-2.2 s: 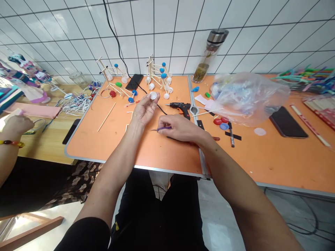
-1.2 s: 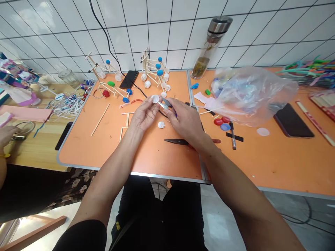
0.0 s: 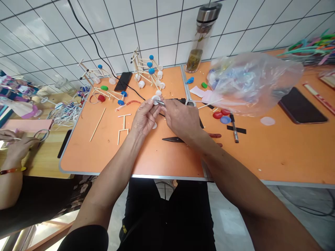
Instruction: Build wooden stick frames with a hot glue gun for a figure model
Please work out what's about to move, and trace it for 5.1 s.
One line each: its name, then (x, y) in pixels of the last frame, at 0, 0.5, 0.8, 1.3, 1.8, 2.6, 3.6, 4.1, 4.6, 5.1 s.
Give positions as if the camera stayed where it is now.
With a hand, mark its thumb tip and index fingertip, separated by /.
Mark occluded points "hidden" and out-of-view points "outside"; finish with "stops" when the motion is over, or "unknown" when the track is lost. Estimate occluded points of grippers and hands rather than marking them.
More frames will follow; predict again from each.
right hand: (166, 108)/(165, 107) (166, 107)/(165, 107) (166, 108)/(165, 106) (166, 108)/(166, 106) (166, 107)/(166, 105) (168, 108)/(165, 106) (160, 107)/(159, 110) (157, 107)/(158, 113) (159, 107)/(158, 112) (161, 109)/(160, 111)

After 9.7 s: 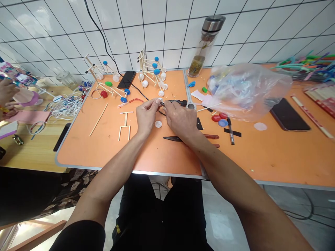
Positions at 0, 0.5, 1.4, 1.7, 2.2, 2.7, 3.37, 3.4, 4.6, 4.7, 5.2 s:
left hand: (162, 97)/(161, 100) (162, 99)/(163, 99) (159, 93)/(159, 101) (160, 93)/(158, 102) (149, 91)/(153, 97) (152, 94)/(158, 95) (154, 94)/(157, 96) (154, 94)/(157, 96) (158, 94)/(157, 99) stops

